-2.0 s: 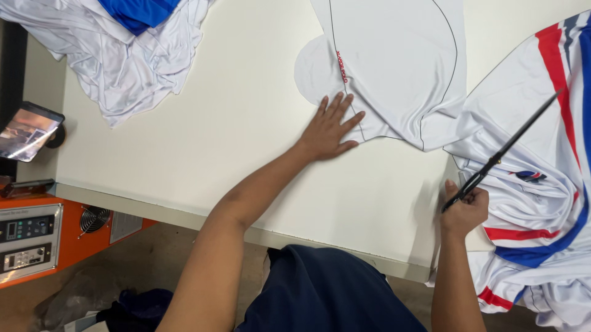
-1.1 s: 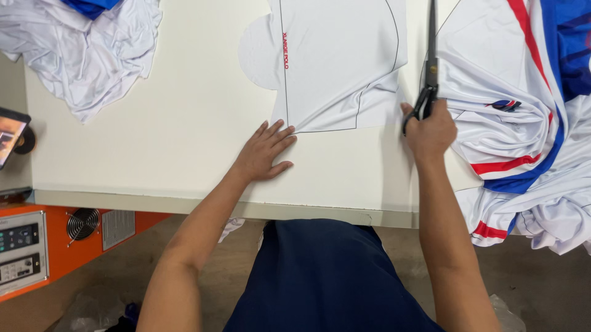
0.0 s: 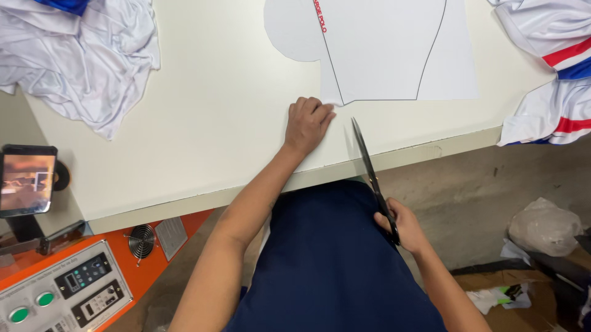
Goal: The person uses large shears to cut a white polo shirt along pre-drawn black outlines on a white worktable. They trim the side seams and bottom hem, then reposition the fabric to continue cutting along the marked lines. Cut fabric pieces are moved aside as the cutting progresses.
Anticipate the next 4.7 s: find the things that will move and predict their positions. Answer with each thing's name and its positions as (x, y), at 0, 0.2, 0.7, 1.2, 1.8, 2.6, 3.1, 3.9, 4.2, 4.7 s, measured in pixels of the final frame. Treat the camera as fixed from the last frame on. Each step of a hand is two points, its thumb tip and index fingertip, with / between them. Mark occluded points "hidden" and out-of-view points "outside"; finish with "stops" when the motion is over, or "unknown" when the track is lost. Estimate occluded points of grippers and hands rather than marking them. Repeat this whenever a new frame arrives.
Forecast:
large black shears: (374, 183) (358, 162) (359, 150) (357, 148) (358, 149) (350, 124) (349, 126) (340, 96) stops
white fabric panel with black outline and red lettering: (383, 41) (384, 45) (383, 42) (382, 42) (383, 44) (383, 32) (382, 31) (379, 19) (379, 17) (377, 14)
left hand: (332, 115)/(330, 109) (331, 111)/(328, 108) (330, 110)/(330, 101) (329, 108)/(328, 103) (328, 108)/(327, 104) (327, 106)/(327, 101) (326, 105)/(326, 100) (324, 104)/(324, 98) stops
right hand: (370, 213)/(386, 216) (360, 189)/(361, 190) (357, 176)/(363, 184) (354, 175)/(363, 184) (353, 178)/(371, 189) (347, 153)/(355, 163) (345, 155)/(358, 166) (337, 124)/(345, 136) stops

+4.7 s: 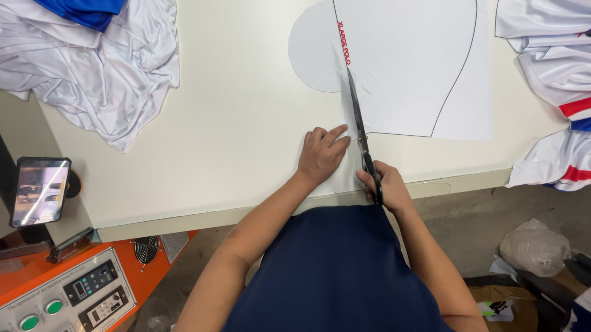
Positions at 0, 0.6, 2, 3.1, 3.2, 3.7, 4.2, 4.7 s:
large black shears: (362, 139) (357, 110) (350, 83) (341, 52) (341, 51) (341, 53) (335, 14) (333, 15)
white fabric panel with black outline and red lettering: (408, 60) (412, 51) (396, 11) stops
white fabric offcut strip: (319, 57) (320, 54) (318, 43) (312, 40) (313, 39) (312, 38) (310, 32) (310, 30)
left hand: (344, 145)/(347, 139) (343, 145)/(346, 139) (323, 78)/(301, 37) (322, 79)/(301, 37) (322, 78)/(301, 35) stops
right hand: (356, 171)/(365, 180) (352, 141)/(356, 152) (344, 111)/(350, 126) (336, 79)/(344, 98) (335, 78)/(344, 98) (332, 82)/(349, 99) (330, 40)/(340, 65) (325, 46)/(340, 65)

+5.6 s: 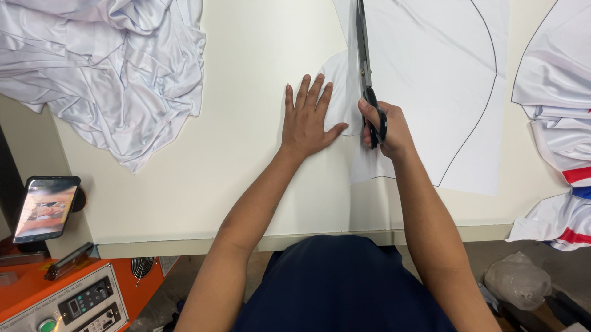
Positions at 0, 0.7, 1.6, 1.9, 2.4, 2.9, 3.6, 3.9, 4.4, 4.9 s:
large black shears: (366, 74) (364, 58) (481, 203) (475, 207) (472, 197) (480, 195) (454, 200) (447, 200) (403, 210) (393, 244)
white fabric panel with black outline and red lettering: (431, 83) (431, 83) (431, 83) (427, 89) outside (322, 8) (344, 133) (357, 148) (365, 176) (370, 189)
white fabric offcut strip: (339, 87) (339, 84) (261, 237) stops
left hand: (346, 126)/(328, 85) (344, 125)/(327, 85) (272, 212)/(277, 204) (382, 47)/(415, 19) outside (298, 73)/(261, 52) (396, 165)/(378, 134) (438, 186)/(425, 153) (310, 196)/(296, 187) (321, 200)/(309, 195)
right hand: (360, 98)/(367, 120) (354, 85)/(363, 104) (444, 209)/(440, 214) (436, 212)/(430, 217) (429, 201)/(428, 207) (440, 204)/(439, 210) (427, 227)/(427, 228) (423, 228)/(424, 228) (400, 245)/(408, 244) (395, 277)/(405, 277)

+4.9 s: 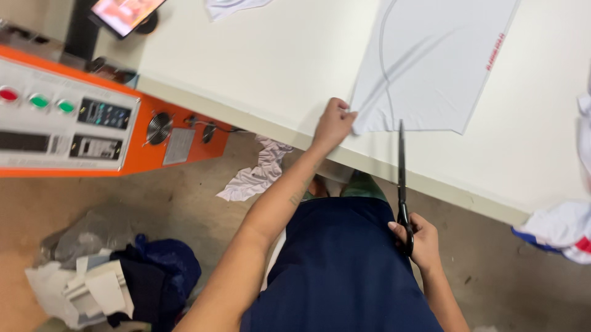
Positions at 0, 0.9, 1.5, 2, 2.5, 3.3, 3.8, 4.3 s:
large black shears: (402, 189) (404, 197) (407, 198) (396, 189) (383, 166) (380, 165) (384, 166) (386, 162)
white fabric panel with black outline and red lettering: (434, 53) (419, 56) (413, 59) (411, 66) stops
left hand: (355, 112)/(344, 107) (373, 139)/(377, 118) (443, 151)/(447, 132) (352, 131)/(354, 117) (348, 135)/(353, 124) stops
right hand: (391, 223)/(400, 230) (399, 230)/(410, 238) (401, 229)/(414, 241) (393, 220)/(403, 230) (378, 198)/(381, 207) (374, 195)/(378, 204) (376, 196)/(389, 210) (381, 191)/(388, 203)

